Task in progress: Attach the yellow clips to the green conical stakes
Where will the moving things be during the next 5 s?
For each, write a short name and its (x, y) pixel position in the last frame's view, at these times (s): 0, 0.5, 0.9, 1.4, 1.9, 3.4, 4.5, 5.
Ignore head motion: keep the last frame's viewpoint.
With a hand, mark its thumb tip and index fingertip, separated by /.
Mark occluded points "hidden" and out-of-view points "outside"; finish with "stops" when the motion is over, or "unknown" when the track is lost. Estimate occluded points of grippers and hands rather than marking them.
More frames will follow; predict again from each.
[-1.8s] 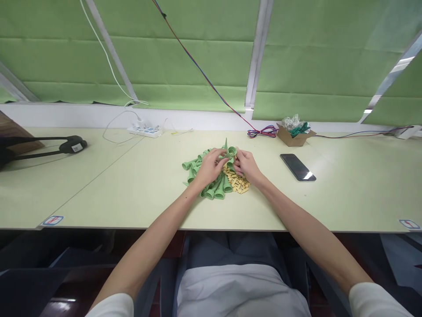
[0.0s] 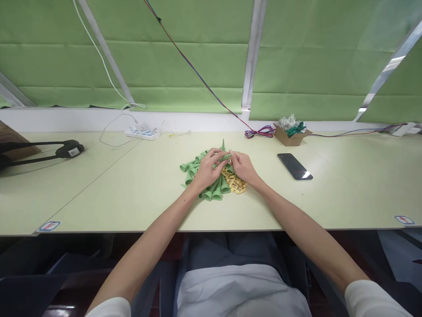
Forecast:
green conical stake: (226, 158) (224, 165) (227, 170) (228, 170) (224, 169) (232, 189) (220, 190) (221, 189)
left hand: (227, 161)/(231, 157) (227, 154)/(227, 156) (230, 159)/(226, 157) (231, 160)/(227, 157) (227, 156)/(222, 153) (236, 176)/(229, 181) (229, 178)/(223, 182) (229, 177)/(225, 180)
right hand: (229, 150)/(233, 164) (229, 154)/(234, 163) (230, 151)/(233, 165) (229, 150)/(234, 165) (231, 149)/(231, 163) (231, 166)/(227, 169) (237, 183)/(234, 183) (234, 176)/(232, 175)

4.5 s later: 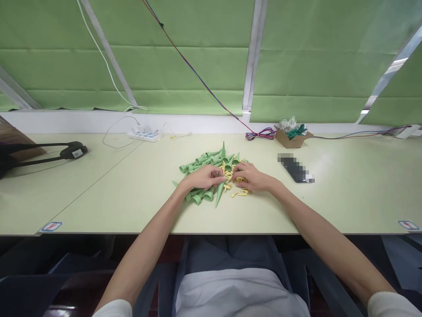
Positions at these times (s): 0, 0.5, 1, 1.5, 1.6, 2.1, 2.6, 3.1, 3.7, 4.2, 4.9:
left hand: (229, 180)/(222, 184) (228, 179)/(224, 182) (226, 180)/(224, 182) (227, 170)/(227, 172) (227, 170)/(227, 170) (228, 168)/(230, 170) (229, 167)/(225, 176) (230, 166)/(227, 174) (229, 164)/(226, 173) (229, 173)/(225, 177) (228, 177)/(223, 178)
right hand: (237, 185)/(233, 185) (234, 178)/(231, 178) (231, 183)/(230, 184) (233, 170)/(233, 174) (234, 168)/(234, 171) (231, 169)/(231, 168) (229, 172)/(231, 173) (229, 170)/(230, 171) (230, 168)/(233, 170) (234, 164)/(236, 167) (234, 165)/(235, 168)

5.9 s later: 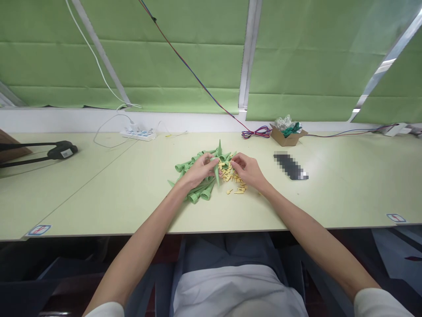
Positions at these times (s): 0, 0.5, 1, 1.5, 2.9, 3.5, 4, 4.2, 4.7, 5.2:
left hand: (222, 158)/(216, 161) (225, 167)/(216, 159) (224, 168)/(216, 158) (226, 167)/(216, 160) (228, 171)/(219, 164) (229, 170)/(219, 162) (229, 172)/(220, 163) (230, 172)/(220, 163) (230, 173)/(220, 163) (227, 168)/(218, 162)
right hand: (231, 162)/(232, 164) (231, 162)/(232, 164) (229, 162)/(231, 164) (228, 164)/(230, 165) (226, 167)/(226, 168) (226, 166)/(228, 168) (227, 165)/(230, 171) (227, 164)/(231, 173) (227, 162)/(235, 176) (227, 166)/(226, 164)

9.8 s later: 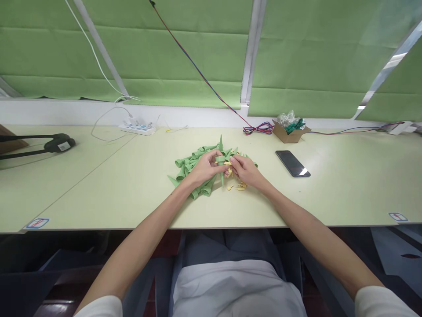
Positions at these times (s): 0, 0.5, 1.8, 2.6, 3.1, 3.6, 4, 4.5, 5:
right hand: (229, 158)/(237, 169) (230, 155)/(235, 171) (229, 156)/(235, 167) (230, 158)/(237, 171) (230, 158)/(232, 169) (229, 159)/(229, 173) (228, 157)/(232, 173) (229, 156)/(236, 171) (227, 157)/(236, 171)

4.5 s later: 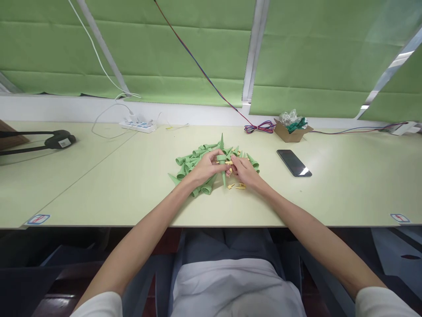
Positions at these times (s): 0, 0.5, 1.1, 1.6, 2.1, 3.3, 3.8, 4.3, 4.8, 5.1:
green conical stake: (224, 178) (224, 178) (224, 165) (226, 166) (223, 169) (227, 160) (241, 139) (242, 148) stops
small yellow clip: (229, 163) (228, 163) (230, 166) (232, 167) (225, 157) (232, 153) (241, 131) hidden hidden hidden
left hand: (234, 168)/(225, 159) (233, 169)/(225, 160) (230, 172)/(227, 165) (229, 171)/(229, 167) (229, 161)/(220, 155) (224, 153)/(218, 155) (224, 162)/(224, 166) (225, 164)/(224, 170) stops
right hand: (230, 154)/(236, 170) (228, 156)/(237, 169) (227, 161)/(237, 170) (228, 165)/(240, 168) unknown

